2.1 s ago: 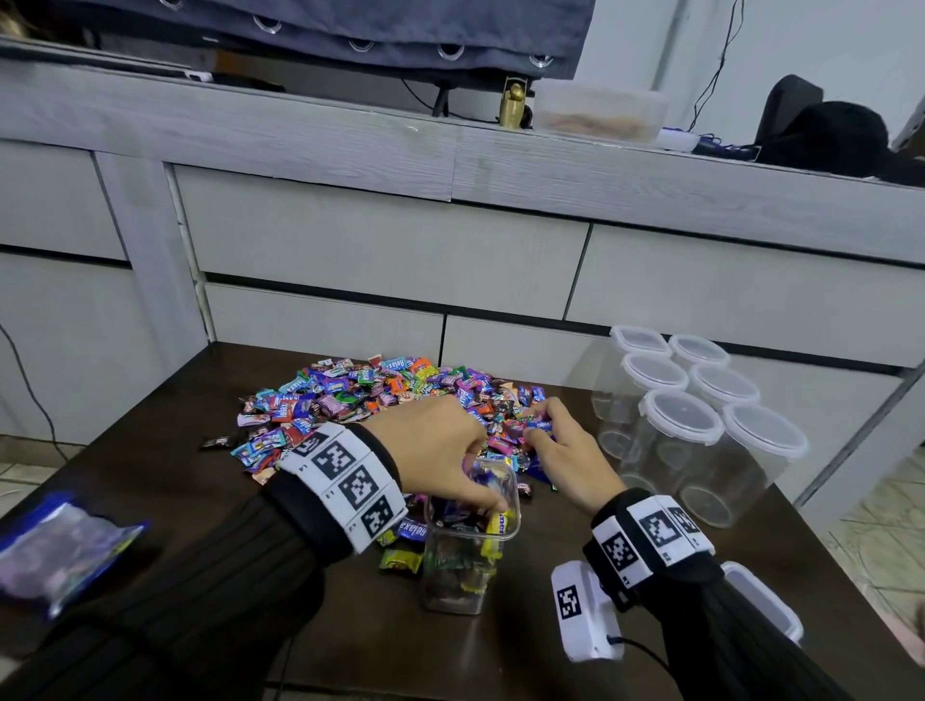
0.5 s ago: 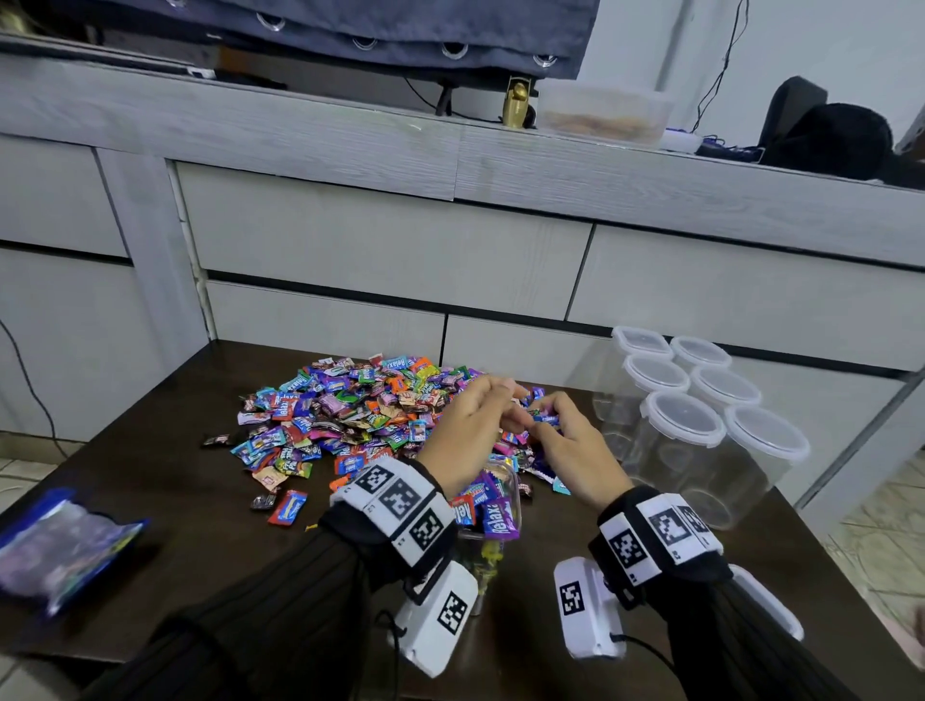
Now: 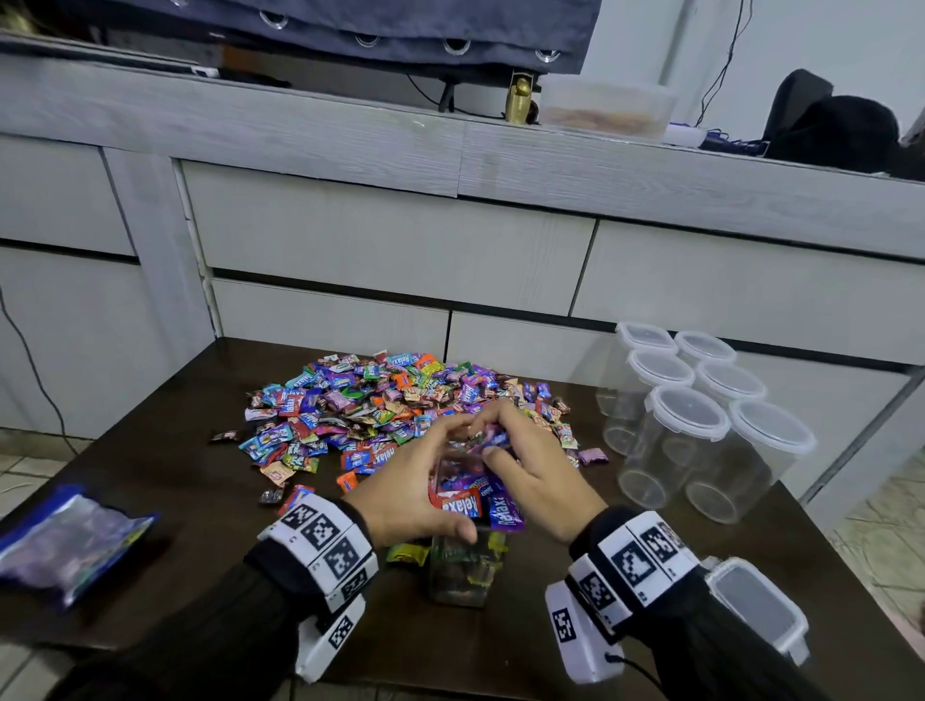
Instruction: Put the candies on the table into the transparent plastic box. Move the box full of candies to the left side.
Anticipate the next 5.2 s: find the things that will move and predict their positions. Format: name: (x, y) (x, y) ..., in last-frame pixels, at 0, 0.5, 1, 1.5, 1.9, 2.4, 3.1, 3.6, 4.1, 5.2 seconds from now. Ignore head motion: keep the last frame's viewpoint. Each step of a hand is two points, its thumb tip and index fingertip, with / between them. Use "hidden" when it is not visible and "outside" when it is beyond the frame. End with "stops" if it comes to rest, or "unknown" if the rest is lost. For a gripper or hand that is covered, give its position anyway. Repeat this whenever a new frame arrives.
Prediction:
clear rectangular plastic box: (470, 546) (467, 556) (471, 544) (470, 542) (470, 550) (475, 540) (243, 539) (205, 461) (152, 444) (145, 439)
yellow wrapped candy: (408, 554) (408, 554) (408, 554) (408, 554) (408, 554) (408, 554) (190, 562) (168, 550) stops
handful of wrapped candies: (474, 451) (471, 484) (473, 490) (470, 492) (457, 496) (478, 492) (245, 483) (185, 414) (141, 396) (130, 398)
left hand: (488, 533)/(486, 419) (493, 539)/(488, 420) (500, 538)/(484, 417) (502, 538)/(486, 417) (496, 541)/(488, 422) (487, 542)/(492, 441) (240, 545)/(280, 452) (196, 456)/(210, 382) (166, 419)/(124, 368) (450, 583)/(452, 522)
right hand: (484, 445)/(474, 439) (470, 496)/(452, 481) (485, 468)/(468, 460) (473, 481)/(460, 445) (461, 507)/(454, 485) (512, 556)/(523, 515) (507, 560)/(514, 516) (507, 560)/(512, 515) (506, 560)/(513, 513) (649, 453)/(691, 408)

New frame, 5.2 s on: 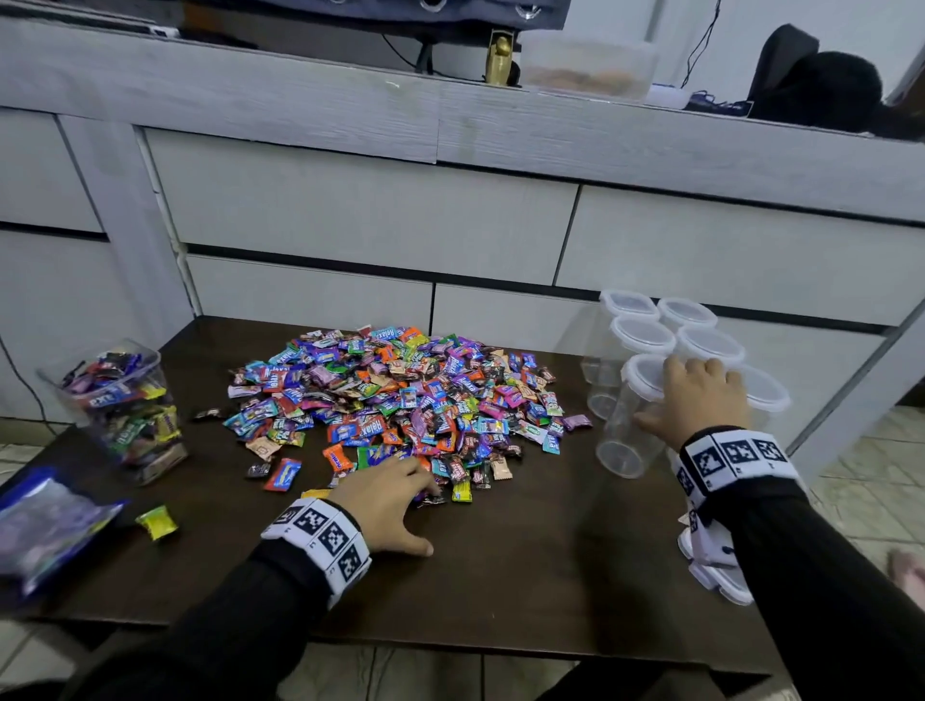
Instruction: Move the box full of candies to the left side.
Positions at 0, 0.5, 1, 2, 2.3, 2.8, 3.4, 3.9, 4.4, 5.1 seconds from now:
clear round plastic container: (633, 426) (506, 489) (439, 525) (460, 525) (464, 538) (462, 545) (456, 523) (458, 527) (453, 524) (458, 517)
round plastic lid: (659, 379) (516, 440) (446, 464) (471, 462) (476, 477) (471, 486) (462, 465) (466, 468) (443, 459) (617, 526)
left hand: (438, 546)/(439, 489) (447, 547)/(445, 460) (452, 542)/(460, 447) (462, 539)/(459, 434) (473, 533)/(472, 432) (470, 551)/(480, 457) (484, 529)/(471, 430) (482, 529)/(477, 439) (479, 524)/(481, 446) (476, 546)/(470, 445)
right hand: (630, 417)/(672, 372) (507, 502)/(529, 419) (434, 468)/(452, 430) (455, 435)/(487, 426) (449, 401)/(485, 433) (453, 403)/(477, 448) (456, 411)/(508, 445) (458, 402)/(490, 450) (421, 469)/(435, 418) (567, 522)/(601, 476)

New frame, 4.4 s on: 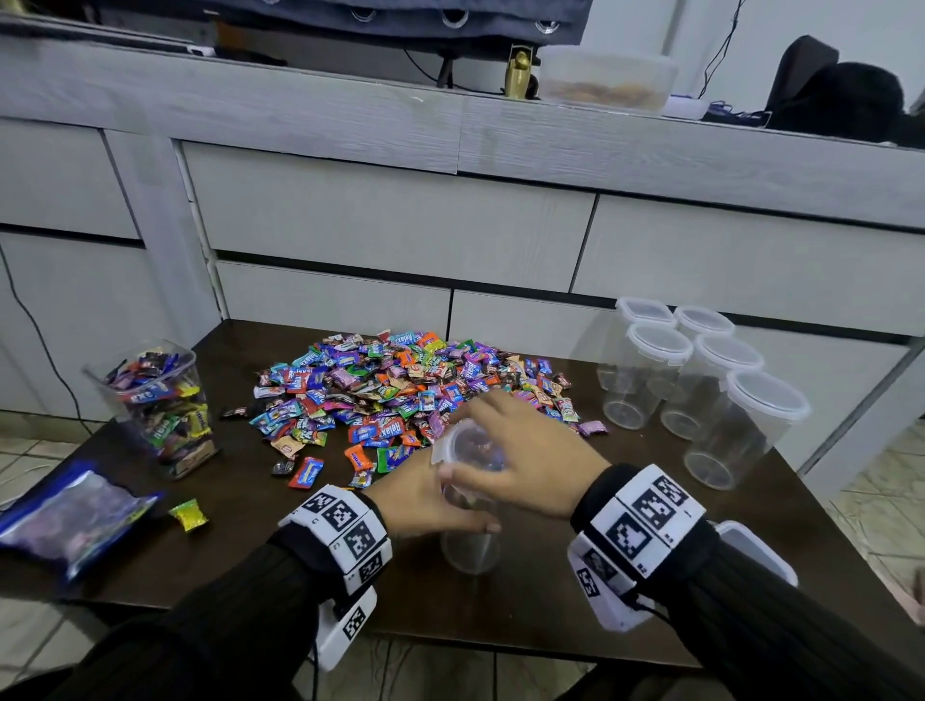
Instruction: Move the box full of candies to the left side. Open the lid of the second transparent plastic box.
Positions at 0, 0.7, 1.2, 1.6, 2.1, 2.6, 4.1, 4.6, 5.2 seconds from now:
round plastic lid: (471, 452) (634, 526) (656, 582) stops
yellow wrapped candy: (188, 515) (188, 515) (188, 515) (188, 513) (244, 478) hidden hidden hidden hidden
handful of wrapped candies: hidden hidden hidden hidden hidden hidden (422, 425) (430, 427) (434, 358)
handful of wrapped candies: hidden hidden hidden hidden hidden hidden (482, 426) (480, 431) (529, 404)
left hand: (497, 524)/(500, 448) (496, 544)/(489, 446) (396, 454)/(366, 419) (322, 495)/(249, 472) (349, 492)/(300, 462) (385, 494)/(327, 431) (441, 446)/(426, 428) (439, 445)/(431, 427) (449, 358)/(431, 376)
right hand: (443, 467)/(455, 419) (584, 526)/(617, 481) (555, 512)/(594, 463) (514, 499)/(550, 442) (488, 493)/(514, 441) (456, 487)/(493, 425) (462, 449)/(479, 409) (473, 457)/(469, 425) (520, 416)/(518, 400)

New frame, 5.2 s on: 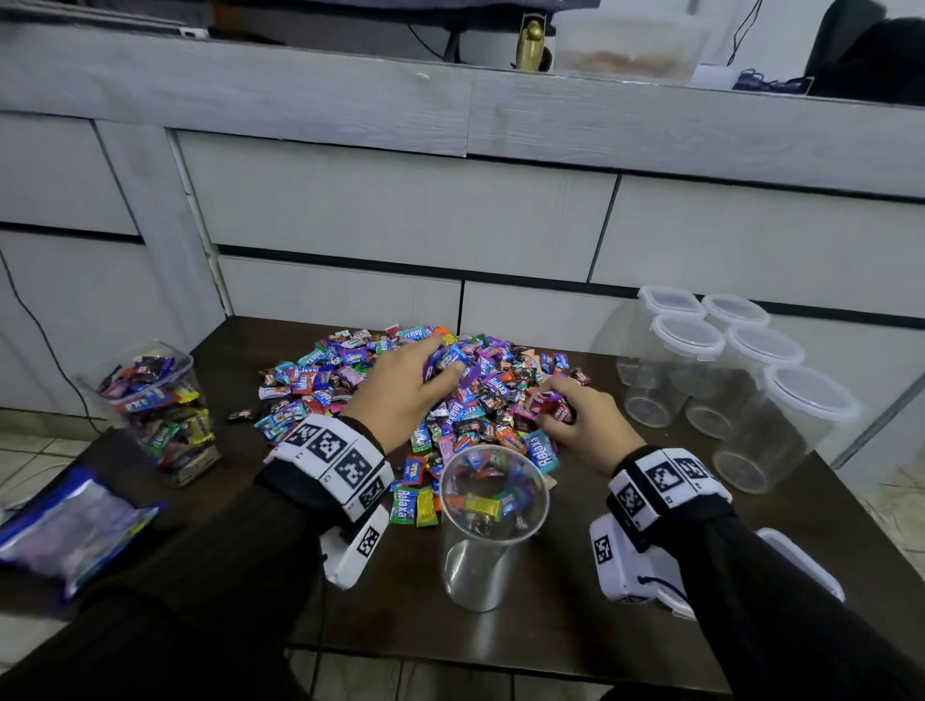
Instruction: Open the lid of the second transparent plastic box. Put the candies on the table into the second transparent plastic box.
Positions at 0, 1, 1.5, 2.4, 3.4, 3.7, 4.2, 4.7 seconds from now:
handful of wrapped candies: (445, 360) (521, 434) (525, 458) (475, 565) stops
handful of wrapped candies: (548, 405) (567, 394) (569, 396) (565, 362) (499, 455) (500, 460) (477, 542) (477, 542)
left hand: (461, 359)/(442, 379) (541, 440)/(528, 430) (540, 469)/(527, 452) (533, 504)/(512, 379) (519, 529)/(508, 406) (517, 529)/(508, 410) (454, 455)/(470, 410) (404, 517)/(371, 436)
right hand: (538, 419)/(536, 401) (553, 409)/(548, 394) (554, 410)/(550, 391) (546, 374)/(542, 361) (474, 458)/(465, 440) (472, 468)/(476, 451) (532, 423)/(544, 398) (499, 519)/(527, 433)

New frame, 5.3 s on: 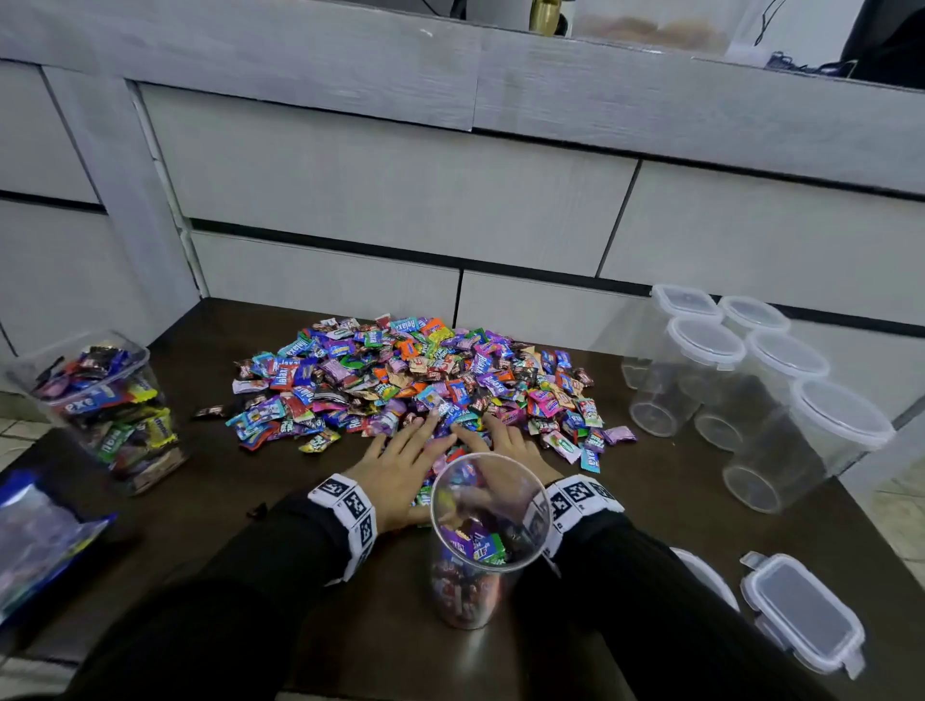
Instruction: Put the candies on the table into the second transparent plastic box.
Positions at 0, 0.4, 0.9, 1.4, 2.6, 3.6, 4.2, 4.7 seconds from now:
handful of wrapped candies: (431, 441) (431, 443) (425, 431) (418, 420) (513, 463) (528, 458) (537, 437) (508, 484)
handful of wrapped candies: (480, 434) (475, 435) (527, 426) (545, 431) (573, 400) (581, 393) stops
left hand: (447, 515)/(443, 428) (433, 478)/(444, 435) (448, 438)/(427, 416) (437, 424)/(420, 396) (532, 475)/(526, 445) (551, 465)/(517, 462) (576, 437)/(545, 457) (542, 478)/(530, 489)
right hand: (448, 492)/(456, 422) (460, 480)/(458, 436) (517, 439)/(514, 416) (534, 451)/(528, 428) (549, 410)/(551, 386) (556, 403)/(564, 380) stops

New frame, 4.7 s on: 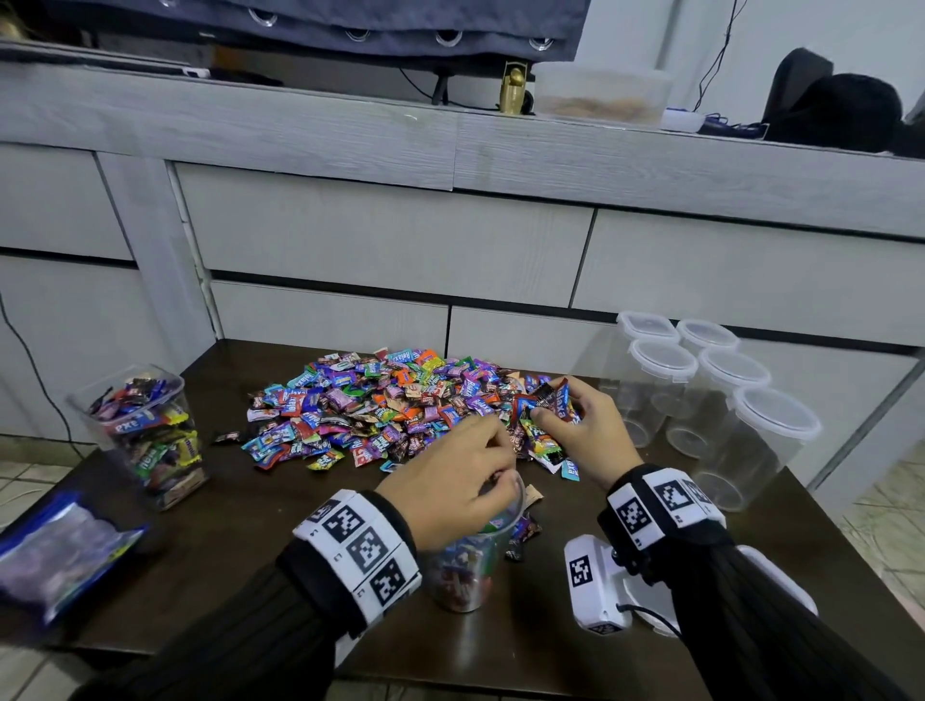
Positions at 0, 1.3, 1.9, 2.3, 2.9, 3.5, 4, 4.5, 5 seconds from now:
handful of wrapped candies: (491, 484) hidden hidden hidden (462, 546) stops
handful of wrapped candies: (555, 403) (466, 467) (464, 482) (457, 507) (468, 514) stops
left hand: (514, 468)/(506, 481) (489, 538)/(480, 444) (487, 538)/(474, 458) (483, 544)/(478, 451) (373, 442)/(323, 411) (390, 450)/(333, 404) (429, 483)/(417, 412) (423, 449)/(427, 419) (428, 446)/(425, 427)
right hand: (531, 409)/(534, 396) (445, 477)/(440, 454) (479, 471)/(453, 471) (470, 478)/(455, 486) (503, 550)/(528, 443) (484, 476)/(518, 406) (454, 478)/(465, 405) (477, 447)/(473, 409) (479, 446)/(467, 417)

